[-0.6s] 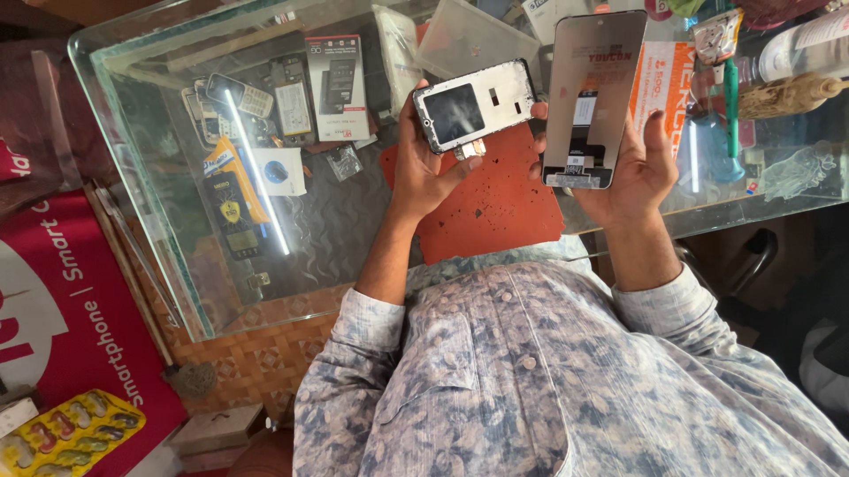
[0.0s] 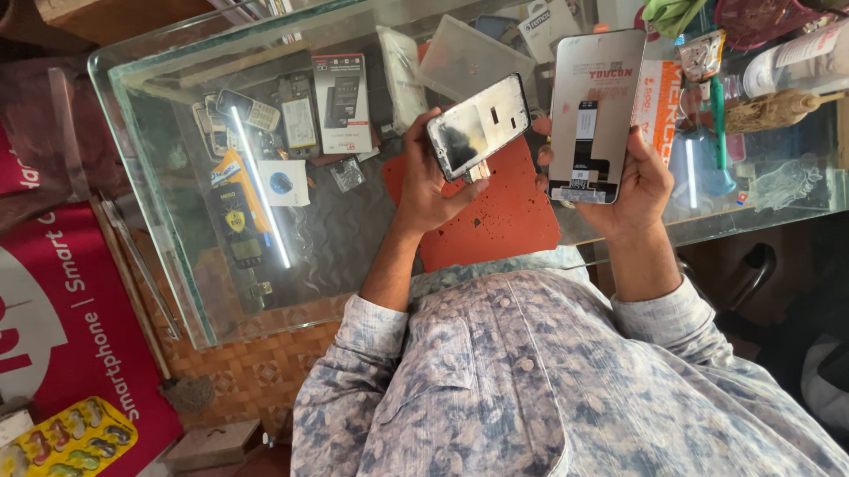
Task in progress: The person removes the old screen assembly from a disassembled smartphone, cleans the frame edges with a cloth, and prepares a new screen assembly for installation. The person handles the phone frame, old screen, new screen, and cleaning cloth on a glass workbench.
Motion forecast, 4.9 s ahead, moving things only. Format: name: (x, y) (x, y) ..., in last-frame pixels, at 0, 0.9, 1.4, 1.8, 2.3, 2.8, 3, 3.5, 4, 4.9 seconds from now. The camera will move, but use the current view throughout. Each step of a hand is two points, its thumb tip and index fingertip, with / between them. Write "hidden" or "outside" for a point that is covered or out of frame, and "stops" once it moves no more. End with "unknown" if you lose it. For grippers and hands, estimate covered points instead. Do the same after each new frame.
silver and black phone frame: (479, 126) (482, 144) (484, 187) (484, 206) (483, 213) (480, 215) (479, 216) (473, 217) hidden hidden
black replacement screen with printed film: (594, 115) (615, 120) (593, 155) (555, 195) (535, 189) (521, 190) (517, 191) (511, 201) (510, 217) (518, 242)
left hand: (484, 182)/(437, 109) (482, 184)/(439, 114) (460, 216)/(436, 140) (460, 232)/(440, 148) (471, 234)/(449, 149) (476, 230)/(454, 147) (477, 230)/(459, 146) (479, 238)/(461, 148) (492, 267)/(466, 161) (504, 307)/(478, 185)
right hand: (643, 130)/(586, 101) (611, 174)/(638, 88) (604, 222)/(600, 122) (578, 249)/(543, 156) (560, 245)/(528, 146) (548, 242)/(517, 148) (541, 244)/(511, 149) (536, 258)/(507, 161) (531, 272)/(510, 168) (540, 292)/(500, 236)

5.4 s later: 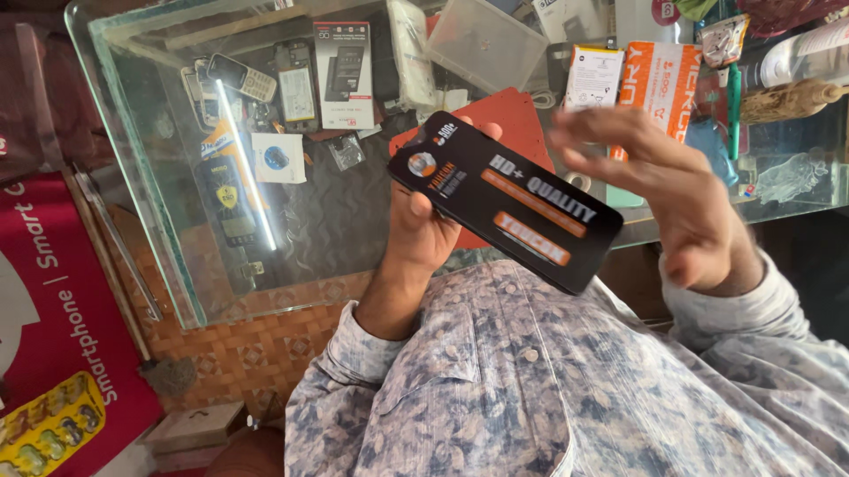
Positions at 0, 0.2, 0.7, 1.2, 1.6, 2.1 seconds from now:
black replacement screen with printed film: (507, 201) (506, 196) (506, 195) (515, 208) (521, 214) (511, 200)
left hand: (424, 202)/(460, 128) (422, 188)/(460, 124) (422, 188)/(463, 127) (424, 184)/(487, 139) (426, 192)/(485, 137) (424, 150)/(475, 130)
right hand: (604, 300)/(566, 189) (579, 286)/(577, 236) (570, 279)/(575, 237) (587, 247)/(597, 235) (604, 254)/(603, 223) (585, 219)/(568, 207)

